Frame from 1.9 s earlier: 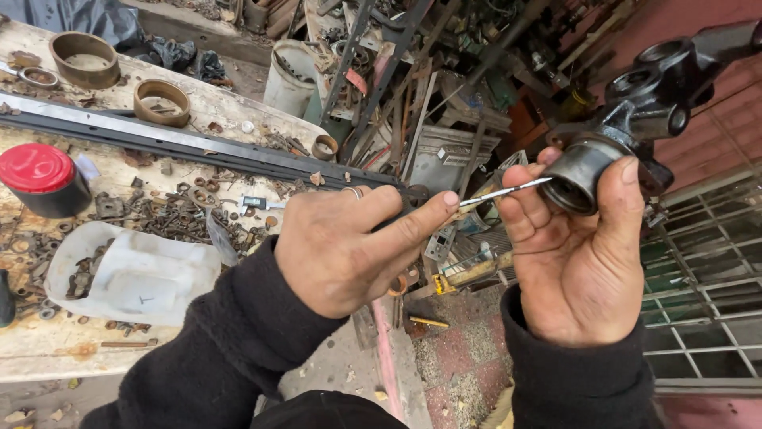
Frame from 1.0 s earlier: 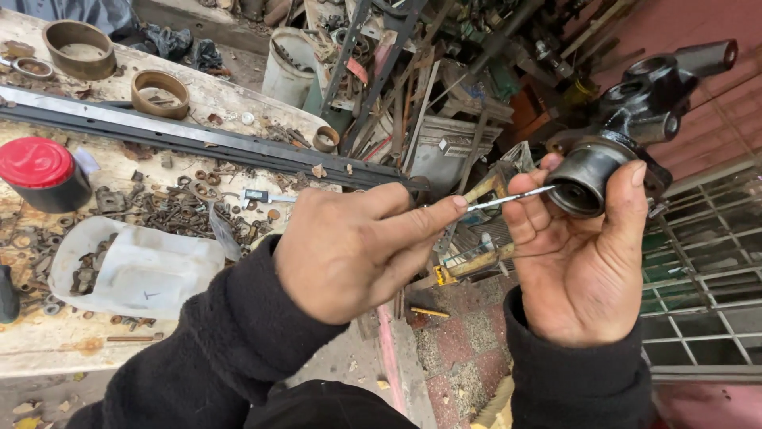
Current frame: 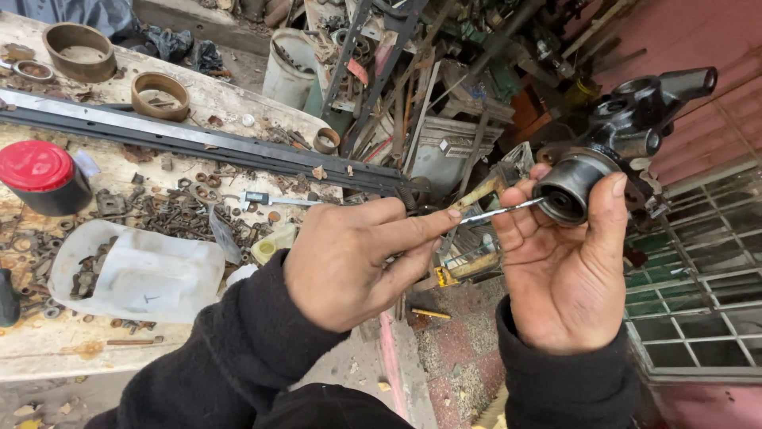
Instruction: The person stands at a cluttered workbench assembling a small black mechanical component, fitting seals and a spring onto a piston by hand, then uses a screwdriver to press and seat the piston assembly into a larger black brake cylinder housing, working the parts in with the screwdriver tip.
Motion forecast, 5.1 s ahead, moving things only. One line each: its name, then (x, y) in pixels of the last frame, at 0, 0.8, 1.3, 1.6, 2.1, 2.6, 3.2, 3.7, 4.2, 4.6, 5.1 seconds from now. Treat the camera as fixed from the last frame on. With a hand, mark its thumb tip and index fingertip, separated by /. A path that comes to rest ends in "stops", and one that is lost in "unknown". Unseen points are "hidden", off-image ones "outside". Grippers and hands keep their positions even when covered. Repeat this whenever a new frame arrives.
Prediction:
black brake cylinder housing: (613, 143) (599, 147) (593, 148) (585, 147) (588, 138) (585, 156) (504, 195) (554, 146) (581, 151) (576, 150) (561, 152)
long screwdriver with black handle: (460, 222) (452, 222) (456, 223) (457, 224) (484, 207) (472, 216) (488, 231) (463, 236) (457, 261) stops
left hand: (430, 252)/(453, 213) (421, 245)/(449, 213) (429, 248)/(451, 213) (430, 251)/(449, 218) (496, 229)/(478, 208) (507, 215)/(505, 184) (500, 237)/(483, 217) (470, 263)/(448, 231) (445, 274)/(445, 268) (449, 273)/(451, 266) (453, 273)/(459, 270)
right hand: (632, 184)/(560, 169) (619, 184)/(540, 178) (615, 182)/(537, 187) (609, 181)/(538, 172) (581, 187)/(517, 177) (537, 202)/(506, 184) (520, 208)/(493, 197) (551, 184)/(503, 171) (596, 187)/(526, 190) (592, 187)/(522, 184) (583, 186)/(517, 178)

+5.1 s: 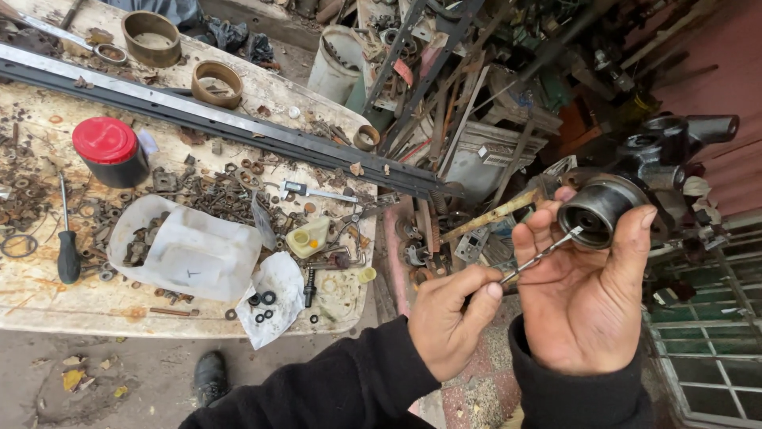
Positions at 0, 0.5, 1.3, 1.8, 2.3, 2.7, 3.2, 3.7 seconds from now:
black brake cylinder housing: (637, 176) (626, 177) (612, 178) (604, 182) (607, 175) (614, 175) (613, 177) (613, 190)
long screwdriver with black handle: (506, 278) (501, 278) (472, 255) (482, 241) (479, 222) (475, 222) (557, 265) (565, 279)
left hand: (496, 289)/(502, 286) (492, 289)/(497, 284) (452, 274)/(463, 246) (448, 270)/(475, 219) (437, 246)/(473, 197) (437, 244)/(468, 202) (543, 256)/(537, 223) (559, 267)/(541, 223)
right hand: (659, 216)/(580, 198) (651, 212)/(577, 197) (625, 221)/(554, 213) (614, 219)/(558, 207) (604, 220)/(560, 205) (615, 222)/(568, 204) (602, 223)/(558, 202) (592, 232)/(557, 215)

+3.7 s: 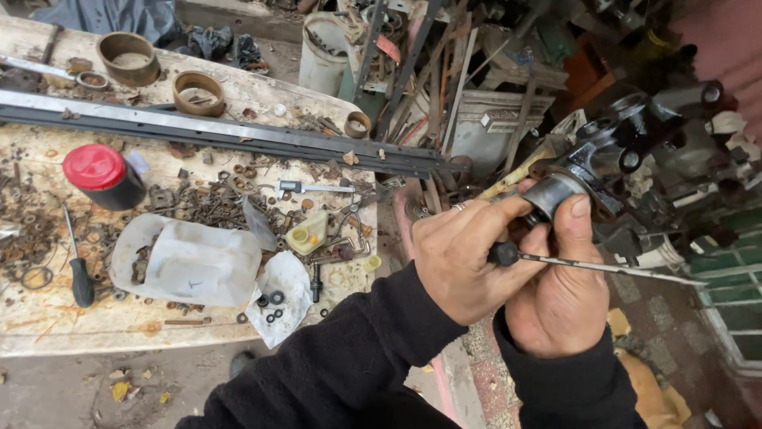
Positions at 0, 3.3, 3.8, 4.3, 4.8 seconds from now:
black brake cylinder housing: (607, 153) (685, 223) (689, 223) outside outside
long screwdriver with black handle: (555, 261) hidden hidden (645, 248) outside
right hand: (586, 203)/(549, 188) (643, 229)/(658, 224) (651, 227)/(658, 226) (761, 236)/(734, 226) outside/(738, 220)

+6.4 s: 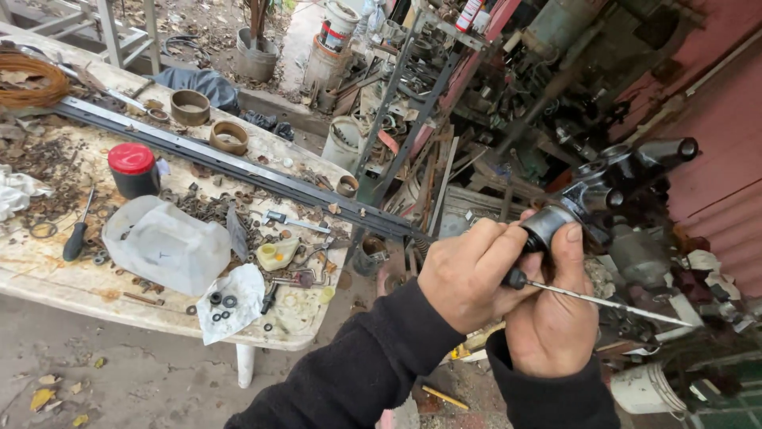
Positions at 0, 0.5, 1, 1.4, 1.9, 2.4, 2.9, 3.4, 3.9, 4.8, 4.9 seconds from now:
black brake cylinder housing: (593, 193) (583, 183) (576, 182) (574, 184) (551, 196) (532, 203) (531, 203) (533, 203) (530, 207) (519, 215) (517, 216)
long screwdriver with black handle: (564, 292) (551, 287) (541, 282) (542, 276) (524, 284) (511, 277) (507, 281) (502, 283) (498, 286) (483, 299) (483, 300)
small black piston with seals: hidden (526, 236) (519, 234) (510, 240) (496, 247) (484, 249) (481, 255) (476, 256) (473, 259) (468, 269) (467, 270)
left hand: (535, 275)/(525, 232) (531, 269)/(517, 226) (525, 253)/(508, 213) (520, 263)/(504, 221) (509, 278)/(490, 238) (490, 268)/(483, 243) (491, 278)/(477, 243) (487, 282)/(472, 238) (487, 286)/(469, 243) (470, 296)/(456, 265) (469, 298)/(456, 265)
right hand: (582, 231)/(541, 218) (576, 221)/(537, 209) (568, 220)/(532, 208) (554, 217)/(523, 210) (530, 227)/(503, 227) (515, 230)/(490, 230) (521, 229)/(495, 230) (523, 227)/(495, 229) (520, 231)/(494, 234) (518, 234)/(488, 237) (516, 234)/(486, 238)

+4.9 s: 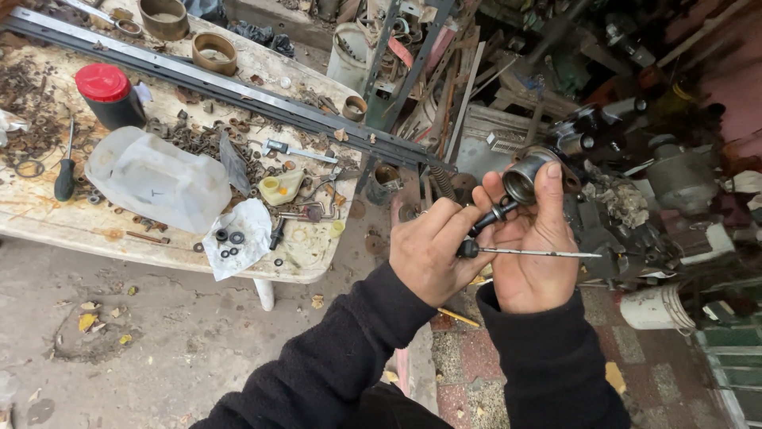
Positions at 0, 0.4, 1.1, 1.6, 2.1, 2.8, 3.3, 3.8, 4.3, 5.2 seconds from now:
black brake cylinder housing: (562, 148) (557, 151) (564, 153) (561, 155) (564, 158) (565, 160) (562, 164) (561, 170) (592, 147) (651, 102)
long screwdriver with black handle: (510, 251) (504, 265) (494, 264) (500, 262) (512, 282) (522, 292) (539, 289) (523, 276) (476, 229) (478, 190)
small black piston with seals: (492, 216) (492, 230) (482, 237) (486, 240) (497, 247) (506, 248) (520, 254) (506, 255) (511, 237) (557, 189)
left hand: (492, 248)/(480, 211) (485, 266)/(488, 216) (483, 269)/(467, 238) (490, 265)/(471, 241) (485, 285)/(481, 243) (481, 275)/(491, 242) (493, 273)/(494, 258) (480, 280)/(505, 248) (507, 252)/(505, 227) (540, 212)/(546, 205)
right hand: (559, 171)/(518, 176) (557, 168)/(508, 184) (564, 173)/(526, 177) (568, 175)/(523, 184) (571, 180)/(522, 186) (582, 182)/(528, 181) (576, 187)/(515, 189) (578, 192)/(523, 186) (614, 172)/(552, 163) (686, 139)/(598, 143)

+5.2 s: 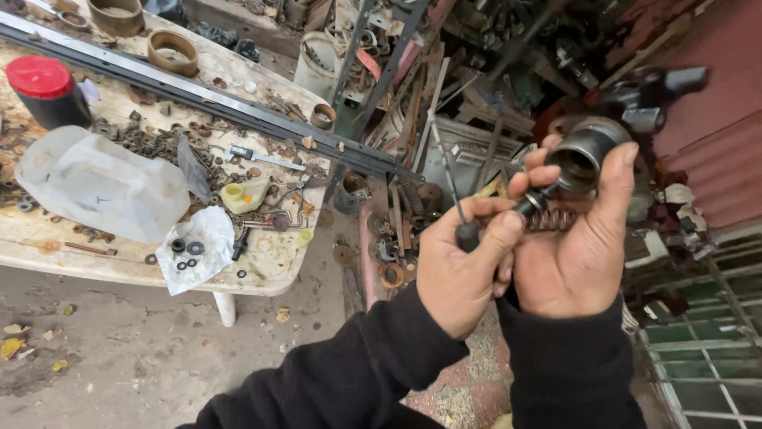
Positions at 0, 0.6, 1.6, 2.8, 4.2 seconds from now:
black brake cylinder housing: (613, 125) (604, 140) (598, 146) (582, 146) (614, 124)
long screwdriver with black handle: (456, 203) (456, 219) (425, 235) (428, 233) (431, 236)
small black piston with seals: (530, 203) (531, 231) (489, 249) (490, 249) (492, 255)
metal coil spring: (551, 220) hidden (545, 244) (533, 244) (534, 242)
left hand: (514, 225)/(519, 217) (508, 243)/(516, 233) (468, 256)/(475, 251) stops
right hand: (644, 160)/(566, 161) (644, 158)/(567, 150) (653, 160)/(565, 158) (625, 166)/(547, 166) (632, 169)/(555, 160)

